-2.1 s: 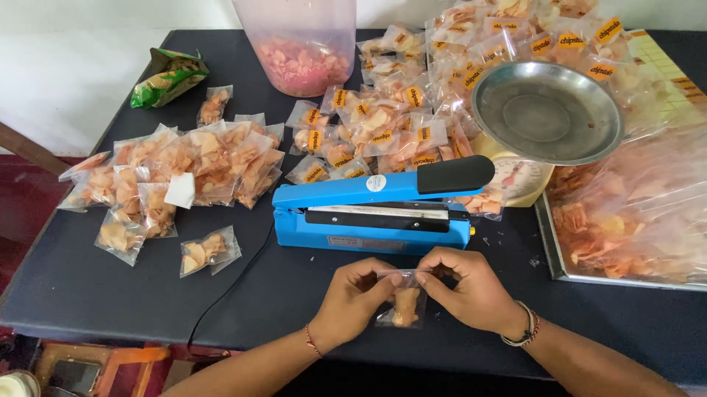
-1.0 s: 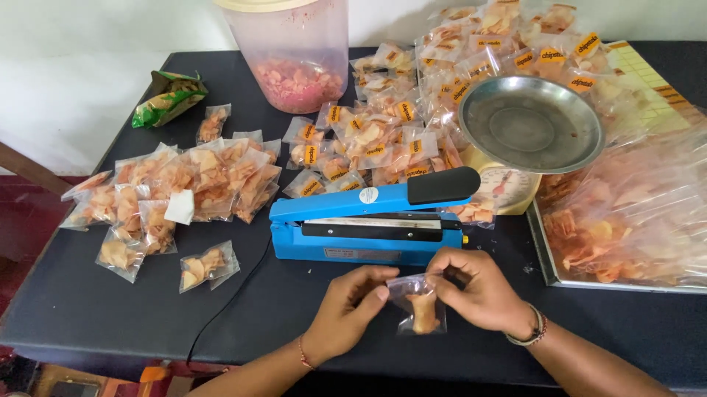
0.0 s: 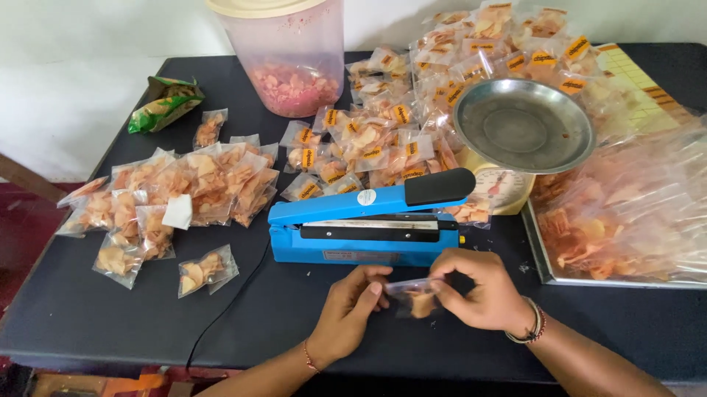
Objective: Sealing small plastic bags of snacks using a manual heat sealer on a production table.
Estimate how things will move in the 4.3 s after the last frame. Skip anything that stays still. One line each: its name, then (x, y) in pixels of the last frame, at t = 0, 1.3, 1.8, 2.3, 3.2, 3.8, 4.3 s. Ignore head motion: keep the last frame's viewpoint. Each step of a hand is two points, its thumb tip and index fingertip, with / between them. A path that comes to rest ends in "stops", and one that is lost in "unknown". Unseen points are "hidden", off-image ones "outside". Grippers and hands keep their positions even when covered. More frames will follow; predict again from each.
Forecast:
small clear bag of chips: (416, 299) (492, 110) stops
small clear bag of chips: hidden hidden hidden (445, 295) (387, 289) (389, 296) (389, 298)
left hand: (378, 283)/(392, 273) (393, 326)/(375, 330) (394, 329)/(379, 332) (399, 324)/(405, 281) (387, 282)/(392, 292) (385, 281)/(388, 258) (385, 282)/(386, 290)
right hand: (430, 279)/(434, 285) (647, 286)/(641, 301) (618, 261)/(615, 268) (465, 293)/(460, 292) (408, 280)/(410, 285) (410, 278)/(411, 276) (410, 283)/(416, 276)

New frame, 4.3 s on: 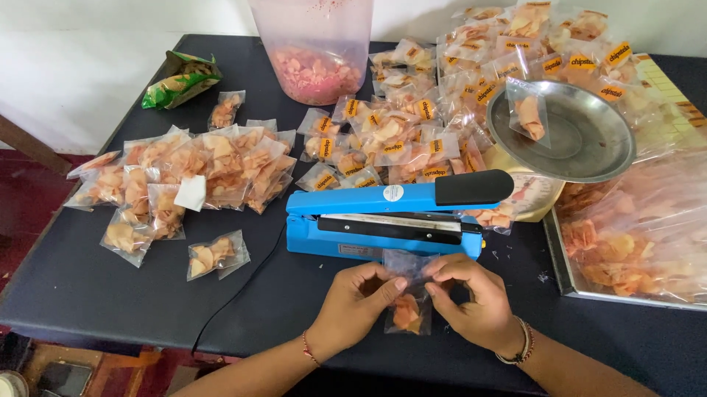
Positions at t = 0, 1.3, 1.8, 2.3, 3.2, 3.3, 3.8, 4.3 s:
small clear bag of chips: (407, 300) (400, 286) (405, 291) (402, 277) (396, 255) stops
left hand: (404, 283)/(404, 292) (416, 312)/(402, 251) (410, 294)/(408, 281) (401, 276)/(405, 259) (389, 244)/(367, 250) (389, 242)/(371, 247) (393, 239)/(380, 248) (391, 239)/(378, 248)
right hand: (429, 287)/(437, 280) (431, 279)/(428, 267) (435, 270)/(441, 260) (434, 269)/(431, 250) (436, 279)/(429, 268) (435, 281)/(428, 270) (493, 206)/(485, 194) (427, 184)/(419, 161)

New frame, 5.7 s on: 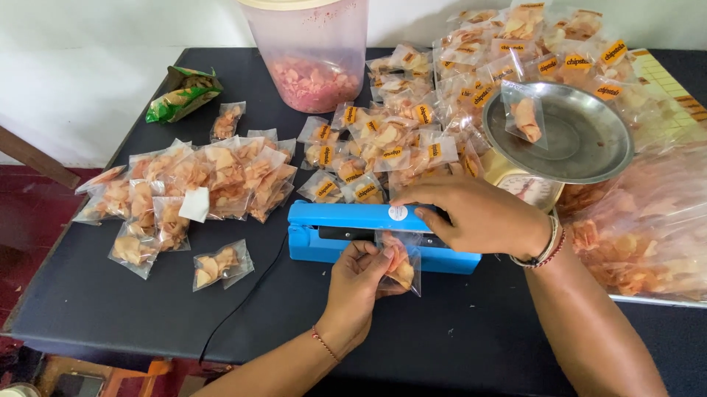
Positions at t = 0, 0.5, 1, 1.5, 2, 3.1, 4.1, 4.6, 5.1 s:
blue heat sealer lever with black grip: (400, 217) (401, 218) (400, 219) (399, 219) (399, 219) (399, 218) (400, 215) (401, 205) (400, 203)
left hand: (390, 249)/(380, 258) (387, 257)/(377, 255) (391, 285)/(376, 258) (398, 286)/(387, 263) (394, 286)/(386, 263) (400, 290)/(390, 262) (400, 292)/(393, 253) (401, 294)/(391, 252) (394, 285)/(385, 249)
right hand: (418, 211)/(390, 205) (408, 214)/(398, 197) (404, 213)/(404, 196) (403, 213)/(405, 197) (405, 211)/(405, 195) (405, 210)/(409, 196) (410, 196)/(402, 182) (465, 154)/(449, 166) (481, 147)/(467, 161)

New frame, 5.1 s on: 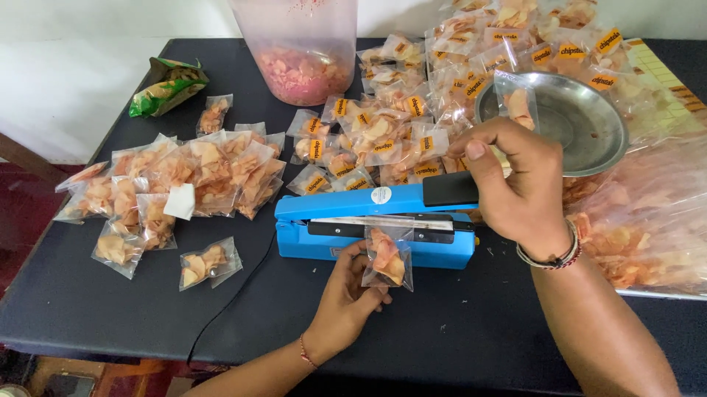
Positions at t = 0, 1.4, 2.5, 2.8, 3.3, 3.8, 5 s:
left hand: (385, 283)/(375, 245) (383, 291)/(373, 233) (402, 311)/(383, 237) (403, 312)/(383, 237) (402, 311)/(383, 236) (402, 311)/(383, 239) (381, 288)/(375, 233)
right hand: (471, 141)/(457, 154) (426, 172)/(419, 169) (421, 181)/(416, 169) (419, 180)/(417, 169) (414, 190)/(417, 170) stops

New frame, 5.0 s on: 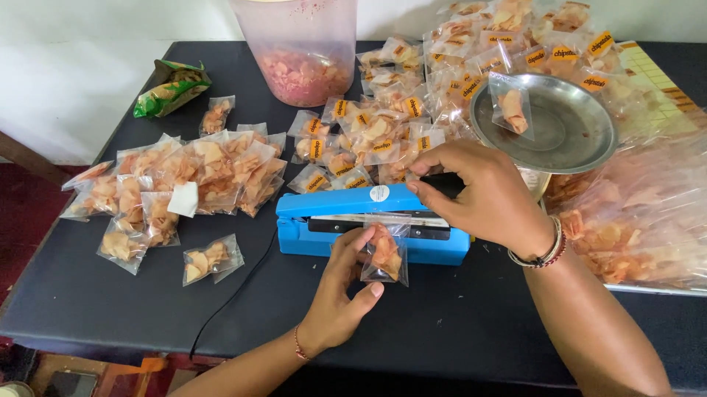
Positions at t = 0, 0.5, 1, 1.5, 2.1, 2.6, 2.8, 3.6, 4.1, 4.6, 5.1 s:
small clear bag of chips: (386, 253) (385, 253) (392, 260) (399, 272) (395, 276) (392, 269) (393, 270) (539, 199) (566, 111) stops
left hand: (380, 282)/(375, 230) (380, 283)/(375, 229) (393, 306)/(391, 243) (402, 341)/(404, 272) (406, 333)/(403, 284) (400, 321)/(399, 275) (400, 320)/(408, 290) (405, 328)/(407, 289) (405, 325)/(411, 284) stops
right hand: (413, 185)/(414, 169) (412, 185)/(413, 170) (412, 186)/(414, 169) (417, 252)/(396, 238) (405, 270)/(384, 259) (405, 265)/(382, 252) (416, 257)/(390, 252) (629, 174)/(550, 185) (581, 67)/(550, 69) (587, 64)/(576, 48) (617, 242)/(628, 231)

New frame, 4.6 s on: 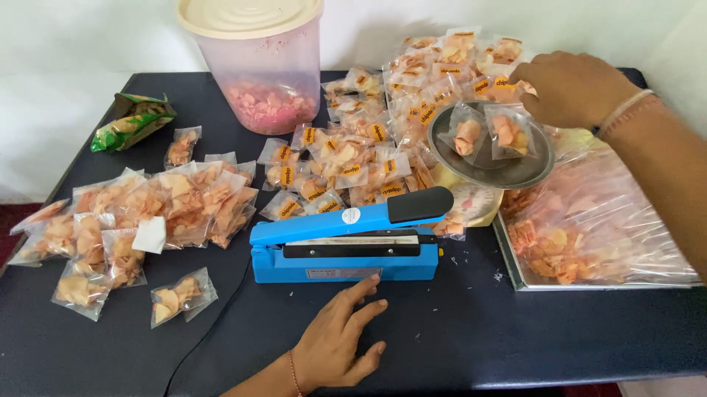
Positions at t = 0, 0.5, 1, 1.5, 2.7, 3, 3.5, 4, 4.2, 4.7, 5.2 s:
small clear bag of chips: (521, 234) (521, 234) (521, 234) (423, 297) (373, 304) (375, 307) (381, 297) (380, 294) (377, 278) (374, 283) (378, 301)
left hand: (385, 344)/(387, 303) (383, 340)/(388, 306) (383, 337)/(389, 314) (371, 325)/(376, 291) (370, 302)/(376, 299) (367, 300)/(380, 291) (361, 297)/(361, 276) (361, 294)/(364, 284) (358, 290)/(360, 277) (356, 289)/(358, 286) (361, 295)/(351, 264)
right hand: (523, 93)/(513, 79) (564, 247)/(572, 237) (551, 234)/(559, 243) (439, 296)/(429, 299) (389, 292)/(393, 296) (396, 291)/(396, 298) (401, 283)/(404, 274) (396, 288)/(397, 276) (397, 287)/(396, 266) (397, 286)/(396, 277) (399, 283)/(399, 277)

